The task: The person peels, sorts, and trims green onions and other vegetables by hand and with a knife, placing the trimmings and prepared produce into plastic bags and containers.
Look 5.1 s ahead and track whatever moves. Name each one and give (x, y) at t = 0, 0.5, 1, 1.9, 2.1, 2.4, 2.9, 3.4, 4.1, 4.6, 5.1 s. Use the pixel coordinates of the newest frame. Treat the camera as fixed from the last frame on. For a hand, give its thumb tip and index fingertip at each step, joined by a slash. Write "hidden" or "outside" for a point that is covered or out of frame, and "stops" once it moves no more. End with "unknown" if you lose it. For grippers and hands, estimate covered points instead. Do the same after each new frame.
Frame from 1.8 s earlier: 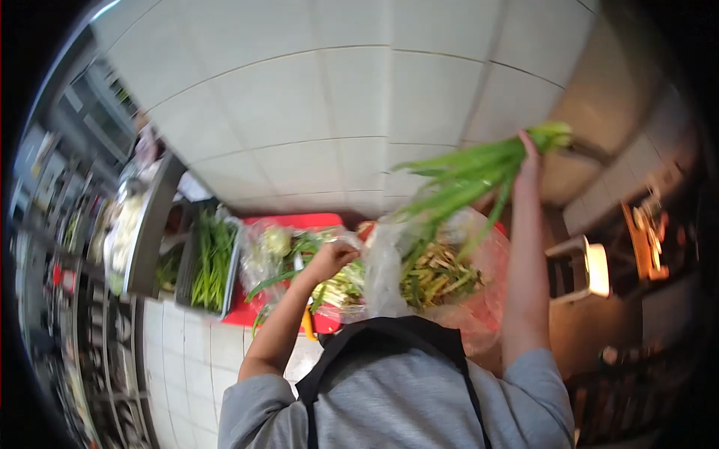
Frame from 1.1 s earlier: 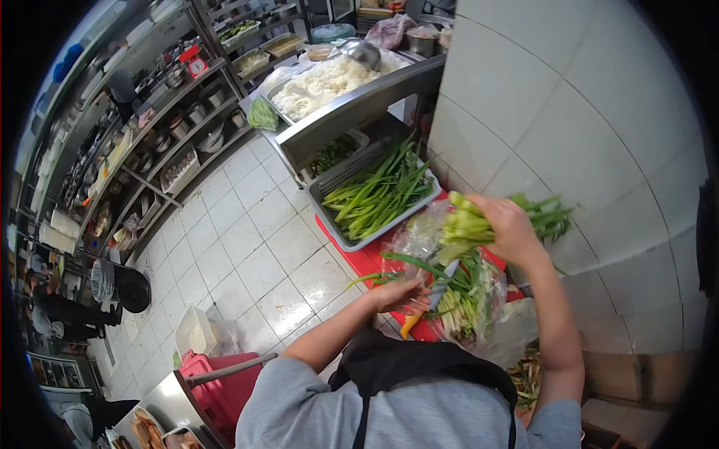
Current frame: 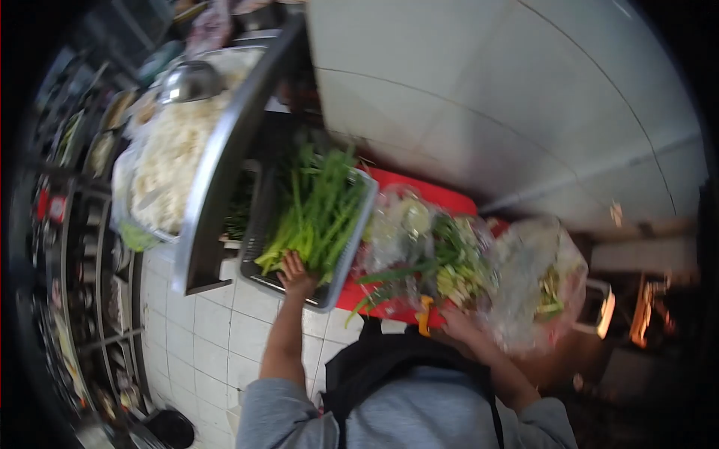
knife with orange handle: (427, 299) (427, 299) (427, 299) (427, 299) (427, 299) (427, 299) (427, 299) (427, 299) (427, 299) (432, 284) (510, 314)
single green onion stalk: hidden hidden (267, 230) (442, 191) (354, 197) hidden hidden hidden hidden hidden hidden
curved green onion leaf: hidden hidden hidden (283, 293) (245, 261) (327, 272) (633, 224) (558, 250) stops
long loose green onion: (395, 273) (395, 273) (395, 273) (395, 273) (395, 273) (395, 273) (395, 273) (411, 270) (373, 227) stops
left hand: (318, 273)/(293, 252) (290, 246)/(279, 235) (269, 237)/(267, 239) (273, 287)/(277, 285) (245, 277)/(248, 274) (335, 292)/(336, 282) (402, 304)/(400, 300) (417, 279)/(416, 267) (439, 285)/(442, 273) (440, 329)/(425, 316) (471, 267)/(470, 265)
right hand: (442, 324)/(440, 316) (435, 325)/(433, 318) (433, 327)/(431, 319) (444, 172)/(436, 172) (359, 192)/(341, 209) (344, 241)/(314, 258) (628, 253)/(625, 243) (525, 315)/(531, 304) (489, 280)/(486, 274) (437, 326)/(431, 323) (509, 342)/(508, 339)

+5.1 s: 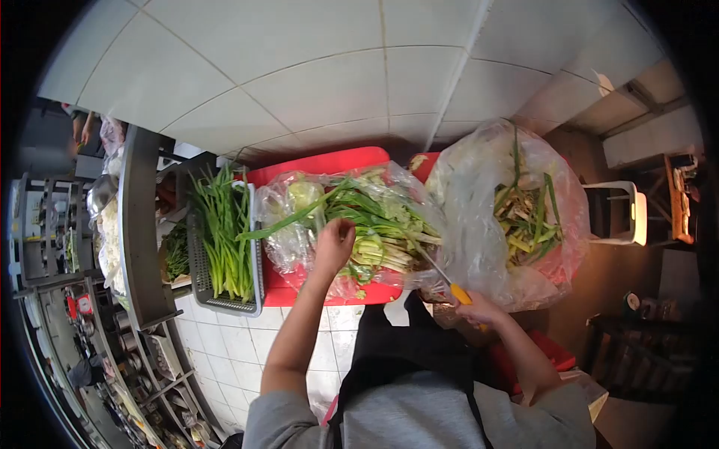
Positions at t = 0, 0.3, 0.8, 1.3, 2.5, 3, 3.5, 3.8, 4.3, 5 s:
knife with orange handle: (443, 275) (472, 285) (470, 271) (461, 279) (452, 298) (397, 271) (400, 259) (363, 257) (347, 259) (356, 247)
small bunch of green onions: (376, 233) (386, 228) (375, 239) (356, 240) (318, 258) (317, 251) (317, 254) (319, 258) (318, 271) (313, 237)
left hand: (358, 233)/(357, 230) (415, 242)/(423, 234) (383, 240)/(387, 230) (341, 225)/(347, 215) (310, 238)/(301, 215) (331, 236)/(320, 224) (327, 243)/(317, 234) (330, 244)/(319, 241) (335, 258)/(327, 254) (293, 202)/(310, 194)
right hand: (456, 312)/(456, 307) (477, 329)/(478, 322) (479, 314)/(479, 308) (479, 325)/(478, 314) (474, 336)/(475, 319) (423, 314)/(430, 300) (441, 310)/(444, 294) (388, 291)/(398, 280) (364, 286)/(375, 272) (319, 234)/(320, 207)

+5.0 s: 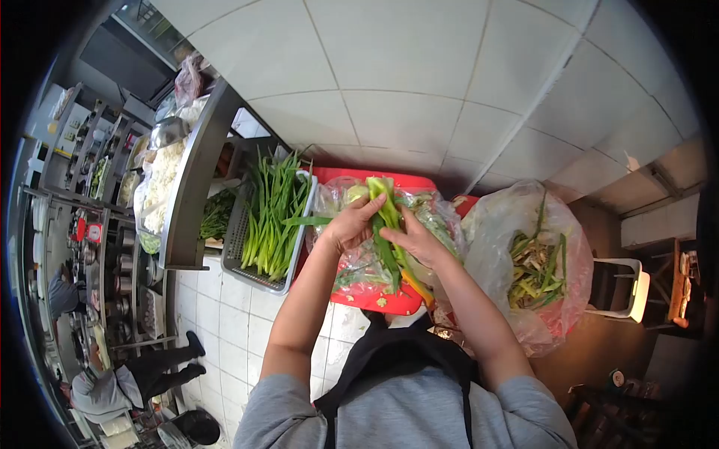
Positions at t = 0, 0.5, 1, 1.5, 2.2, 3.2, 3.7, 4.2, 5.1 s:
long loose green onion: (312, 221) (312, 221) (312, 221) (312, 221) (312, 221) (324, 255) (355, 215) (355, 215) hidden
small bunch of green onions: (385, 227) (544, 250) (601, 296) (565, 245) (227, 204) hidden hidden hidden hidden
leafy bunch of green onions: hidden hidden hidden hidden hidden hidden (420, 243) (433, 243) (359, 171)
left hand: (381, 195)/(391, 194) (508, 179)/(516, 180) (627, 272)/(619, 265) (555, 274)/(554, 272) (267, 303)/(270, 299) (352, 242)/(362, 240) (397, 246)/(405, 230) (457, 265)/(469, 256) (377, 170)/(389, 149)
right hand: (390, 226)/(391, 208) (555, 244)/(551, 227) (622, 286)/(621, 272) (589, 212)/(588, 201) (233, 222)/(215, 208) (456, 241)/(460, 236) (461, 280)/(470, 274) (454, 279)/(472, 260) (430, 247)/(431, 214)

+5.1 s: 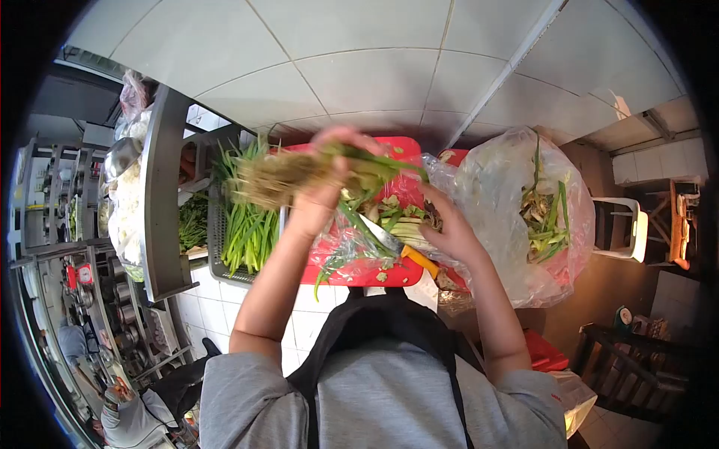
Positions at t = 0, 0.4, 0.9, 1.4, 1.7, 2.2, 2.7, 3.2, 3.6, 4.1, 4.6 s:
knife with orange handle: (393, 242) (393, 242) (399, 241) (460, 277) (450, 279) (397, 255) (385, 243) (377, 243) (394, 232) (343, 257) (343, 257)
leafy bunch of green onions: (326, 172) (194, 215) (316, 237) (356, 222) (354, 230) (350, 235) (349, 248) (344, 263) (227, 229) (214, 206) (185, 206)
clear plastic vegetable bag: (382, 219) (370, 207) stops
left hand: (350, 164)/(362, 129) (127, 235)/(118, 174) (340, 222)/(341, 194) (376, 234)/(370, 203) (373, 239)/(361, 211) (371, 238)/(359, 221) (368, 238)/(361, 233) (366, 247)/(360, 238) (248, 199)/(245, 185) (202, 114)/(217, 108) (140, 125)/(176, 108)
right hand: (426, 225)/(423, 188) (412, 240)/(413, 232) (424, 259)/(428, 245) (469, 322)/(473, 305) (459, 324)/(465, 311) (413, 297)/(422, 286) (395, 283)/(406, 277) (386, 263)/(395, 254) (420, 248)/(422, 231) (195, 174)/(207, 141) (186, 167)/(184, 137)

